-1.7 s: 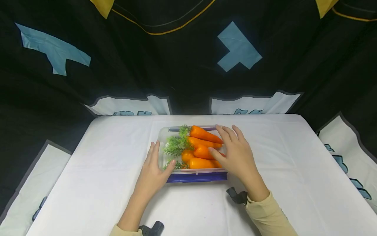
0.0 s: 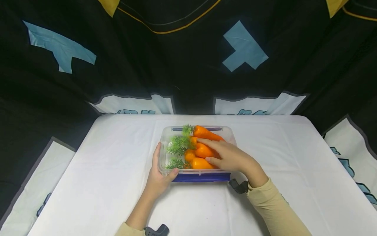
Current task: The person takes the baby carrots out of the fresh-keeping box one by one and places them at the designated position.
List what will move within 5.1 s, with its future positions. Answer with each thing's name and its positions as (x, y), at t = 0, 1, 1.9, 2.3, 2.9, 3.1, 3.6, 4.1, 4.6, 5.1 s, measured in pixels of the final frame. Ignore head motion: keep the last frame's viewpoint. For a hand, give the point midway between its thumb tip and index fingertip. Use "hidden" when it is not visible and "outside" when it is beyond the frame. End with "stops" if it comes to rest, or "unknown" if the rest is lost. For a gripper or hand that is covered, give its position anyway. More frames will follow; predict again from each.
orange toy carrot with green top: (206, 151) (211, 145) (216, 143) (214, 146) (214, 141) (218, 139) (233, 128) (254, 129) (252, 136) (251, 138)
right hand: (196, 150) (200, 143) (203, 142) (202, 147) (201, 142) (205, 138) (223, 128) (242, 126) (240, 134) (241, 137)

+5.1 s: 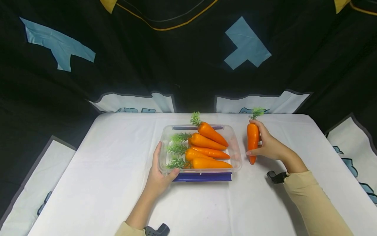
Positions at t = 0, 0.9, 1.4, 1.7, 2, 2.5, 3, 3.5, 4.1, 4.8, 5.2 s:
right hand: (242, 136) (240, 134) (239, 135) (239, 135) (240, 135) (242, 129) (220, 127) (205, 137) (203, 136) stops

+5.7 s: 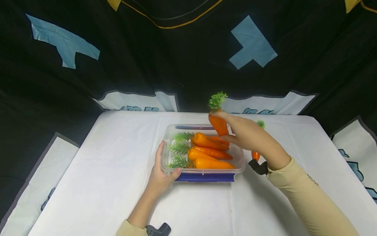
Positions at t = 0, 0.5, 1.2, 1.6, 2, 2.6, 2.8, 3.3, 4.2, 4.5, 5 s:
orange toy carrot with green top: (221, 127) (249, 123) (271, 136) (273, 140) stops
right hand: (211, 128) (242, 122) (263, 132) (265, 135) (265, 134) (263, 134) (263, 134) (263, 135) (264, 132) (254, 123) (219, 128)

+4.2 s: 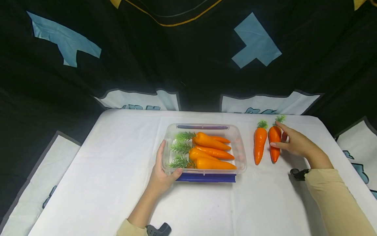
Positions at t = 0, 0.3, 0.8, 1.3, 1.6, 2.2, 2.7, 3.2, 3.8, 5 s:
orange toy carrot with green top: (209, 142) (209, 142) (209, 142) (209, 142) (208, 141) (208, 141) (208, 140) (210, 138) (213, 133) (271, 134)
right hand: (266, 132) (257, 123) (221, 128) (202, 142) (198, 144) (199, 145) (200, 144) (201, 140) (204, 137) (263, 131)

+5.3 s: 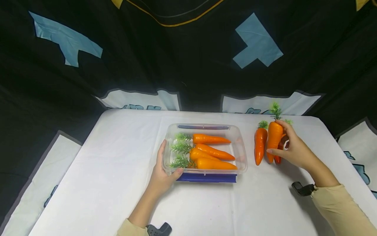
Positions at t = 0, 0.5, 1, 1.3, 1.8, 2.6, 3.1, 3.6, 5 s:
orange toy carrot with green top: (274, 139) (273, 138) (272, 138) (271, 138) (270, 139) (270, 141) (270, 146) stops
right hand: (265, 135) (264, 133) (263, 131) (262, 131) (259, 132) (259, 132) (239, 129) (210, 153) (201, 161)

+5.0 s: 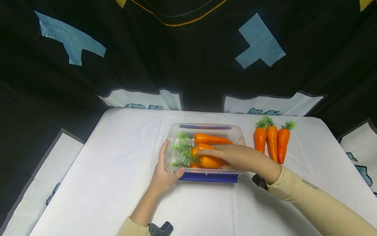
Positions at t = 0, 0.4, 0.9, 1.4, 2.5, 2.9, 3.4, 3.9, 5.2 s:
plump orange toy carrot with green top: (213, 162) (214, 156) (216, 152) (218, 152) (225, 136) (245, 128) (283, 136) (299, 146) (298, 147)
right hand: (203, 160) (205, 156) (204, 156) (206, 155) (215, 135) (236, 128) (274, 133) (287, 141) (289, 139)

